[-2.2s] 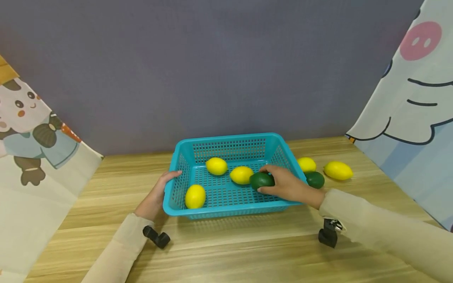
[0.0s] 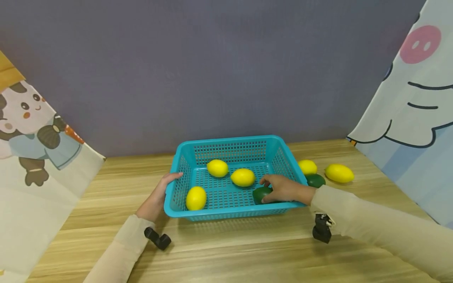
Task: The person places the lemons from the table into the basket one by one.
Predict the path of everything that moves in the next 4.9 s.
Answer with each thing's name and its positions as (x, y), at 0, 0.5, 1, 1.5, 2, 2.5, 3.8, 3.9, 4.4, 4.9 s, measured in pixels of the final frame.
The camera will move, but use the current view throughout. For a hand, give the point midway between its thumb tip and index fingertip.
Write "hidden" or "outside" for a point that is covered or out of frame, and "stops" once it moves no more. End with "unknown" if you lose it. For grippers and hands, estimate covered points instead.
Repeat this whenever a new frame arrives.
right hand: (263, 193) (265, 187) (272, 172) (290, 160) (308, 154) (320, 153) (337, 159) (337, 160) (338, 166) (335, 169)

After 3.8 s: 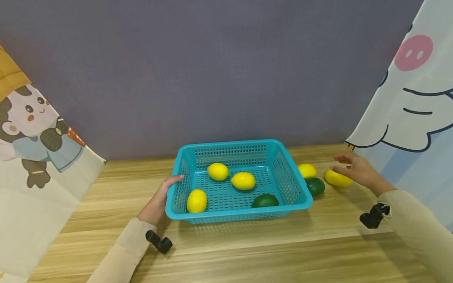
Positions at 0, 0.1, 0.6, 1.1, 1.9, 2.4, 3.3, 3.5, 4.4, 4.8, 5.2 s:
yellow lemon: (338, 178) (338, 178) (338, 178) (338, 176) (338, 176) (336, 170) (328, 159) (325, 158) (304, 145) (292, 139) (279, 138)
right hand: (336, 162) (335, 164) (336, 169) (333, 172) (333, 172) (334, 165) (324, 155) (321, 154) (300, 141) (288, 135) (275, 135)

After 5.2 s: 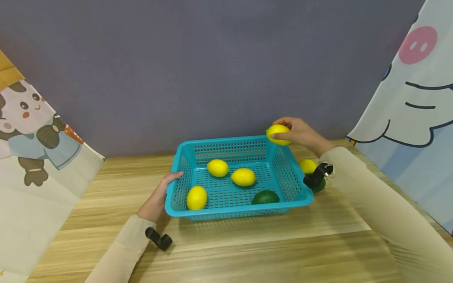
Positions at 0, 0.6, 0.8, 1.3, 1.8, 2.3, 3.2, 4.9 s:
yellow lemon: (280, 134) (267, 142) (263, 145) (258, 152) (257, 158) (258, 163) (260, 167) (260, 169)
right hand: (275, 131) (262, 140) (258, 143) (252, 151) (252, 158) (252, 162) (253, 166) (264, 143)

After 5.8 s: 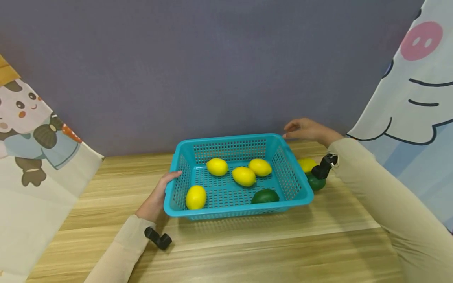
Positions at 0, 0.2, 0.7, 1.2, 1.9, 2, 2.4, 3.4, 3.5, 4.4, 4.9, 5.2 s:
yellow lemon: (307, 166) (307, 166) (307, 166) (307, 166) (307, 166) (307, 166) (307, 165) (306, 162) (306, 161) (308, 147) (303, 138) (299, 136)

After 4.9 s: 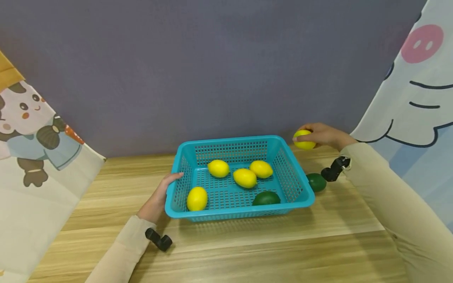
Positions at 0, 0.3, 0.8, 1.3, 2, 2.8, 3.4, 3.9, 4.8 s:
yellow lemon: (304, 140) (300, 138) (289, 139) (275, 141) (256, 151) (235, 165) (227, 174) (224, 183) (223, 190)
right hand: (298, 137) (294, 135) (283, 136) (269, 139) (249, 150) (227, 167) (219, 178) (218, 190) (218, 199)

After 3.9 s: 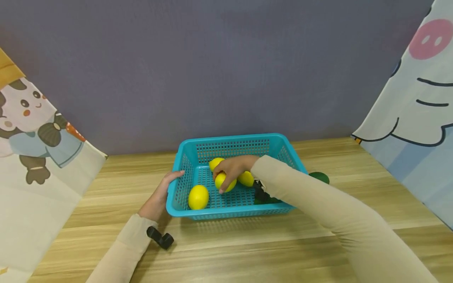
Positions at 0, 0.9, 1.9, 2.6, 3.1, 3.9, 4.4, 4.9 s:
yellow lemon: (225, 182) (224, 189) (227, 190) (244, 196) stops
right hand: (219, 189) (219, 198) (222, 197) (223, 184) (231, 166) (266, 146) (295, 144) (312, 157)

